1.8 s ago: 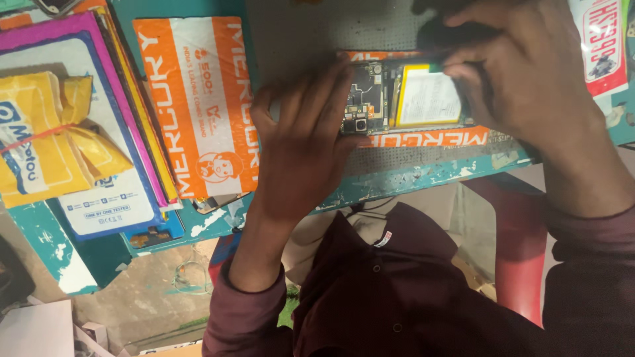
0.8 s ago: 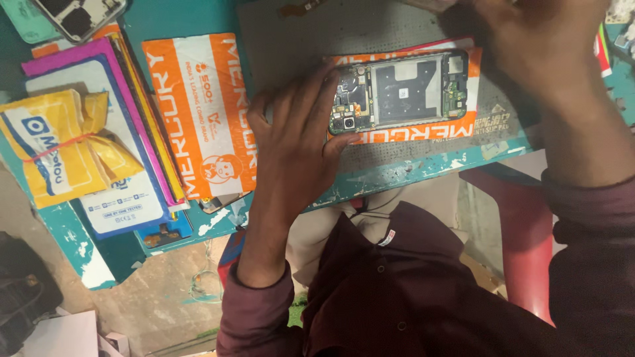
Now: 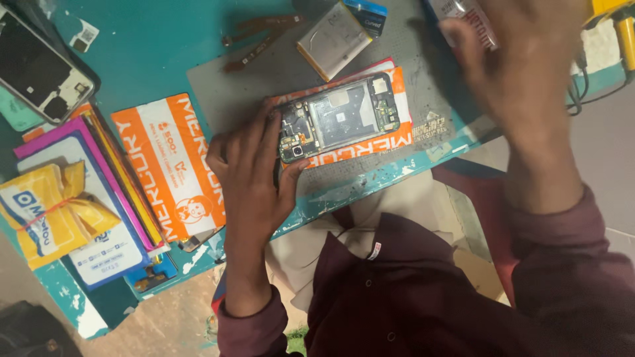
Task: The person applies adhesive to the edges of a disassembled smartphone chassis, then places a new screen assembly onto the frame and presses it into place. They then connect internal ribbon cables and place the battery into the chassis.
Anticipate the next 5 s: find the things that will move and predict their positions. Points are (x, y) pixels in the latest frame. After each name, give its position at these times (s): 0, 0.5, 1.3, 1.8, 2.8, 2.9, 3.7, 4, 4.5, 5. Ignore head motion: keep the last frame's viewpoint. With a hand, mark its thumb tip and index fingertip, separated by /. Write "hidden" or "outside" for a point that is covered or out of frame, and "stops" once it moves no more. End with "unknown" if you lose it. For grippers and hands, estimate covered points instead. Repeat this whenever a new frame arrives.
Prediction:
red and white glue tube: (466, 20) (550, 66) (389, 242) (390, 222) (409, 186) (442, 155) (419, 105) (378, 115) (369, 115) (374, 111)
small white glue cap: hidden hidden (320, 256) (321, 250) (289, 210) (285, 204) (275, 183) stops
left hand: (310, 156)/(275, 109) (312, 190)/(301, 169) (314, 249)/(323, 248) (330, 252)/(315, 245) (311, 217)/(304, 212) (281, 204)/(275, 197) (267, 196)/(267, 175) stops
right hand: (436, 55)/(448, 12) (494, 86)/(535, 49) (408, 243)/(400, 207) (416, 237)/(414, 205) (428, 189)/(437, 163) (454, 164)/(469, 139) (455, 113)/(472, 88) (410, 114)/(428, 89) (404, 112)/(418, 102) (408, 107)/(421, 95)

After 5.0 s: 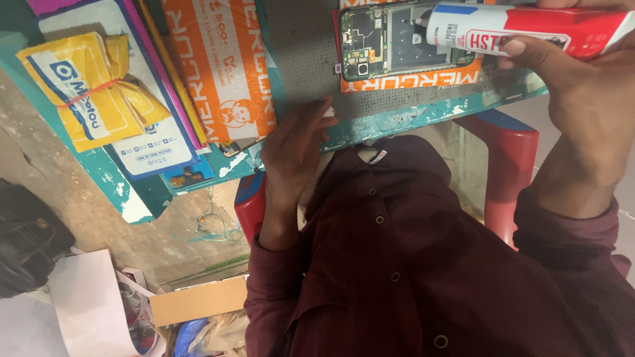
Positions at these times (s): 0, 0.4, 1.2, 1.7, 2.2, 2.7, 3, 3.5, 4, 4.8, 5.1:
red and white glue tube: (526, 31) (537, 31) (548, 33) (546, 33) (557, 49) (509, 69) (511, 70) (521, 69) (547, 66) (550, 51) (551, 50)
left hand: (311, 126)/(324, 99) (312, 126)/(326, 99) (309, 123)/(325, 100) (310, 123)/(326, 97) (313, 115)/(332, 81) (312, 123)/(326, 98) stops
right hand: (513, 44)/(536, 31) (532, 49)/(533, 46) (545, 50)/(539, 44) (544, 45)/(540, 47) (568, 58)/(565, 43) (502, 78)/(527, 53) (502, 80)/(526, 57) (518, 82)/(543, 56) (543, 81)/(570, 59) (548, 70)/(574, 50) (546, 66)/(569, 45)

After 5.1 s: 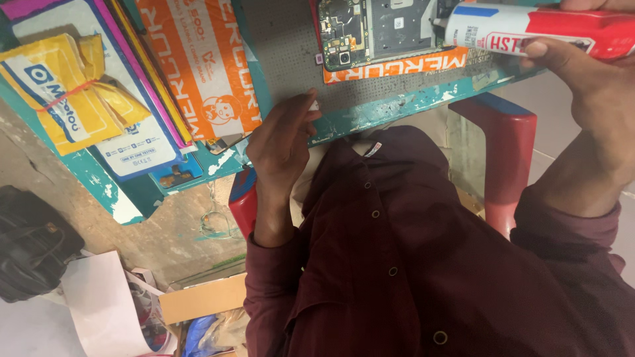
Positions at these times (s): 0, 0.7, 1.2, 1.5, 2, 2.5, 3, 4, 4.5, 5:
red and white glue tube: (542, 33) (514, 34) (490, 35) (526, 31) (505, 110) (508, 113) (512, 115) (544, 127) (536, 114) (542, 110)
small white glue cap: (314, 106) (311, 115) (314, 121) (307, 120) (399, 134) (437, 146) (449, 151) (452, 160) (443, 116) (448, 109)
left hand: (296, 118)/(309, 93) (317, 111)/(310, 101) (320, 114)/(314, 107) (319, 117)/(310, 106) (392, 145)/(403, 118) (437, 151)/(457, 129) (447, 157)/(462, 139) (439, 160)/(456, 148) (446, 141)/(464, 108) (447, 113)/(460, 97)
right hand: (538, 49)/(561, 26) (513, 55)/(540, 27) (487, 50)/(511, 18) (534, 48)/(563, 15) (536, 116)/(528, 96) (547, 112)/(532, 95) (549, 115)/(534, 95) (565, 137)/(573, 112) (563, 123)/(556, 94) (554, 116)/(555, 90)

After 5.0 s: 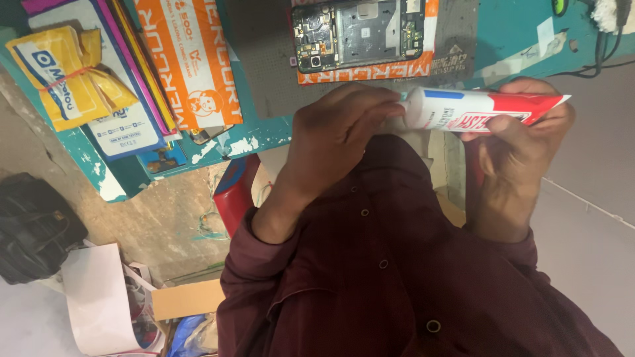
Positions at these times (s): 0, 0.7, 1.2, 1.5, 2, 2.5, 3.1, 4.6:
white phone battery with yellow edges: hidden outside outside outside (381, 70) (389, 22) (402, 77) (380, 29)
red and white glue tube: (481, 110) (544, 9) outside outside outside stops
small white glue cap: (396, 107) outside hidden hidden hidden hidden hidden hidden
left hand: (387, 108)/(392, 92) outside outside outside (362, 104)/(369, 2) (321, 95)/(284, 31) (341, 89)/(331, 41) (338, 85)/(339, 54)
right hand: (498, 117)/(502, 93) (589, 24)/(575, 3) outside outside (390, 108)/(388, 70) (403, 61)/(401, 29) (426, 87)/(408, 66) (411, 62)/(395, 27)

